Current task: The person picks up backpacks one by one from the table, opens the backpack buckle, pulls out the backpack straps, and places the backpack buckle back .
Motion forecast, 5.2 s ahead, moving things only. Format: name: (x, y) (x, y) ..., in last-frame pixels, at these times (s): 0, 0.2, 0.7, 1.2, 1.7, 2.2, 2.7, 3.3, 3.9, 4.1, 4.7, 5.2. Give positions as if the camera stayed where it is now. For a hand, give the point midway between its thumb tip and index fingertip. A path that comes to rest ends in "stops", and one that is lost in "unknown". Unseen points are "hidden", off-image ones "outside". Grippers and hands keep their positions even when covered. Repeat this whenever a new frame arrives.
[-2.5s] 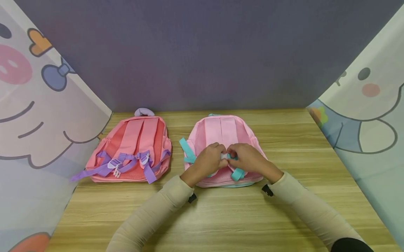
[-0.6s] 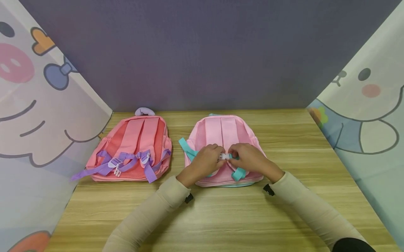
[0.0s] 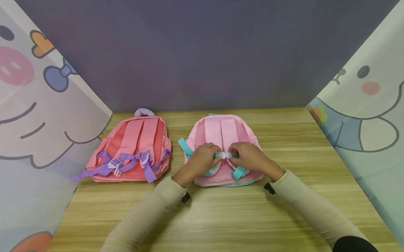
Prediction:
right hand: (230, 160) (231, 159) (231, 162) (225, 158) (222, 157) stops

